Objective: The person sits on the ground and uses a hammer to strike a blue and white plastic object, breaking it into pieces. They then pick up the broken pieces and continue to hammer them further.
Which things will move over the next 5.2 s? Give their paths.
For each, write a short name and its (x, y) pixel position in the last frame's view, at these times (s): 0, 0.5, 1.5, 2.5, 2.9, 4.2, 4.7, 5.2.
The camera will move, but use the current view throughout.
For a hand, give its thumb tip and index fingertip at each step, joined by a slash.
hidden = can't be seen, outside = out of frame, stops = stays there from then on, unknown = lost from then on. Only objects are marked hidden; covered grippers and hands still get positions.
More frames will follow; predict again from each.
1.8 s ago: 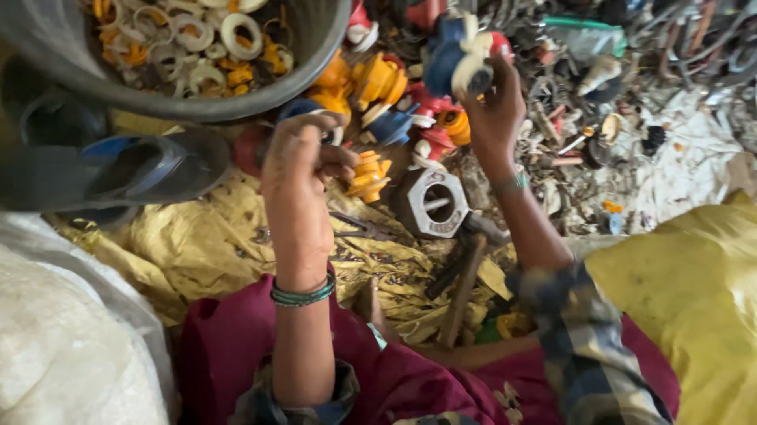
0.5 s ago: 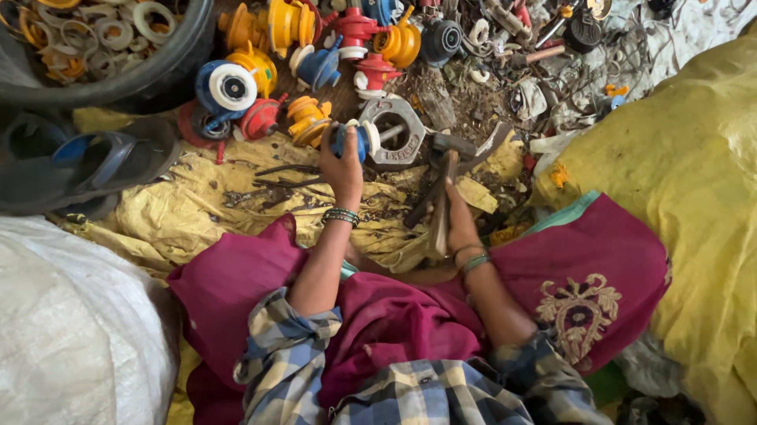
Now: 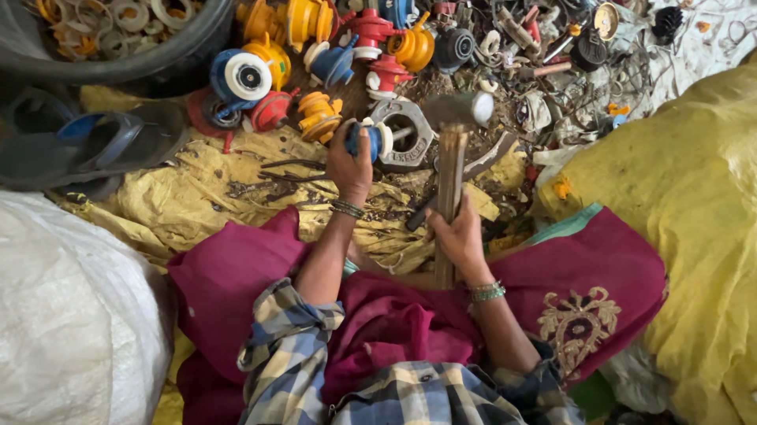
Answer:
hammer with wooden handle: (452, 156) (471, 140) (456, 142) (420, 159) (576, 133) (488, 177) (514, 166) (508, 142)
left hand: (364, 124)/(352, 116) (366, 126)/(354, 118) (363, 124)/(349, 116) (372, 124)/(354, 118) (368, 122)/(357, 110) (349, 119)/(354, 114) (359, 117)/(367, 121) (369, 116)/(369, 113)
right hand: (430, 211)/(444, 192) (440, 206)/(461, 180) (433, 203)/(454, 181) (421, 209)/(438, 188) (479, 192)/(502, 176) (445, 201)/(462, 192) (467, 192)/(481, 180) (480, 185)/(485, 174)

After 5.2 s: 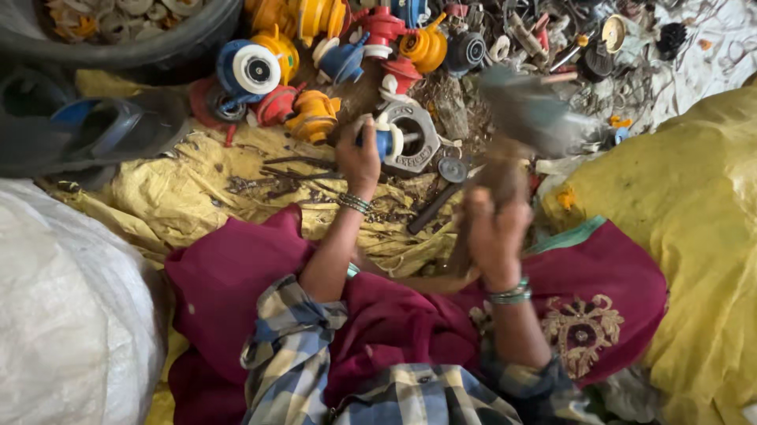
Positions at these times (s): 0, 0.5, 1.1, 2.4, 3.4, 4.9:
hammer with wooden handle: (511, 153) (483, 155) (544, 178) (534, 159) (512, 143) (425, 168)
left hand: (367, 118)/(366, 113) (351, 116)/(357, 123) (351, 112)/(359, 124) (346, 122)/(346, 125) (354, 119)/(356, 126) (355, 118)/(358, 118)
right hand: (479, 196)/(484, 184) (462, 196)/(470, 183) (496, 206)/(503, 188) (507, 189)/(512, 175) (480, 183)/(484, 169) (425, 188)/(434, 183)

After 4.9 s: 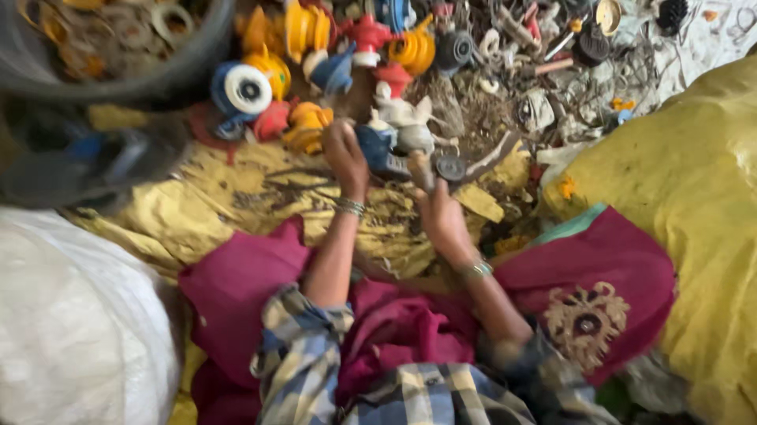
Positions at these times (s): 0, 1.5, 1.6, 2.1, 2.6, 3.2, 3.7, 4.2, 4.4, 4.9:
blue and white plastic regulator: (375, 144) (390, 150) (398, 160) (330, 124) (325, 116) (335, 115) (348, 115) (367, 116) (387, 129) (400, 165)
hammer with wooden handle: (421, 168) (434, 198) stops
thin white plastic ring: hidden hidden hidden (388, 142) (403, 137) (432, 127) (458, 119) stops
left hand: (346, 123)/(350, 123) (392, 149)/(388, 124) (411, 165)/(404, 136) (313, 112)/(309, 107) (302, 103)/(304, 103) (297, 101)/(325, 95) (320, 101)/(328, 96) (337, 98)/(359, 101) (344, 100)/(363, 93) (373, 132)/(395, 133)
right hand: (424, 187)/(434, 182) (433, 177)/(430, 150) (427, 174)/(419, 154) (399, 147)/(406, 133) (395, 139)/(402, 130) (457, 118)/(460, 118) (381, 194)/(368, 174) (314, 28)/outside (411, 126)/(419, 81) (431, 157)/(418, 149)

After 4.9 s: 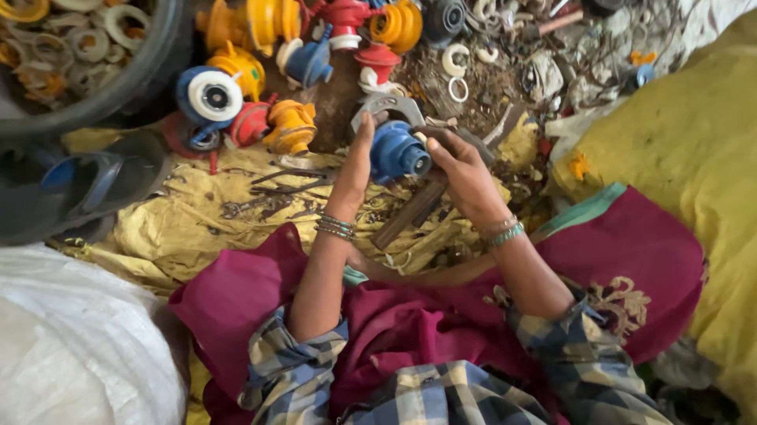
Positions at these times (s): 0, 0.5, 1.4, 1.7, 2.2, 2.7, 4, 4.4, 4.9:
blue and white plastic regulator: (397, 151) (391, 152) (351, 148) (359, 146) (355, 152) (354, 155) (357, 154) (355, 153) (346, 146)
hammer with wooden handle: (431, 192) (431, 192) (431, 192) (447, 188) (458, 191) (471, 202) (428, 165) (475, 188) (416, 186)
left hand: (365, 117)/(390, 114) (379, 126)/(389, 129) (370, 150)/(334, 113) (379, 169)/(346, 124) (373, 162)/(356, 147) (380, 165)/(355, 140) (379, 170)/(342, 132) (379, 169)/(354, 148) (378, 165)/(359, 142)
right hand: (431, 140)/(416, 131) (423, 149)/(415, 130) (420, 195)/(420, 195) (412, 185)/(418, 190) (437, 173)/(440, 169) (438, 177)/(429, 188) (417, 193)/(438, 171) (439, 201)/(470, 171) (407, 196)/(426, 168)

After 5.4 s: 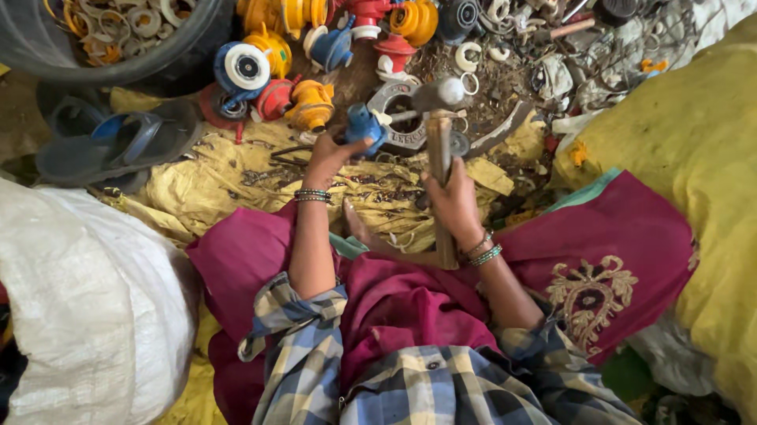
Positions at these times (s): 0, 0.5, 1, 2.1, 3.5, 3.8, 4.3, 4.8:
hammer with wooden handle: (439, 139) (449, 140) (423, 144) (431, 145) (459, 125) (449, 137) (516, 116) (466, 130)
left hand: (374, 140)/(363, 125) (381, 149)/(361, 117) (374, 145)/(354, 112) (358, 127)/(359, 144) (394, 151)/(367, 131) (394, 151)/(366, 131) (387, 142)/(361, 127) (382, 133)/(359, 125)
right hand: (424, 175)/(439, 167) (428, 179)/(452, 156) (414, 179)/(435, 166) (419, 176)/(436, 168) (440, 172)/(458, 159) (436, 184)/(451, 175) (473, 166)/(503, 140) (454, 160)/(466, 157)

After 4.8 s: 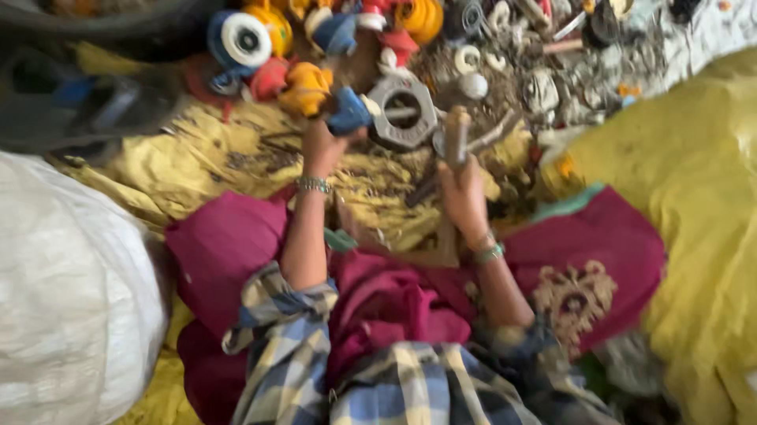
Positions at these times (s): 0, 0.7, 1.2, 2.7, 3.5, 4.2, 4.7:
blue and white plastic regulator: (350, 112) (361, 123) (370, 126) (373, 128) (350, 120) (362, 122) (360, 114)
hammer with wooden handle: (457, 133) (415, 150) (410, 151) (452, 151) (413, 162) (422, 164) (422, 164)
left hand: (373, 128)/(349, 118) (377, 142)/(366, 122) (387, 146)/(366, 121) (386, 149)/(363, 116) (373, 139)/(350, 118) (348, 95)/(360, 125) (379, 113)/(352, 76)
right hand: (442, 162)/(454, 160) (406, 182)/(424, 178) (405, 183)/(423, 177) (435, 192)/(456, 178) (407, 187)/(421, 181) (415, 190)/(427, 191) (414, 188)/(427, 191)

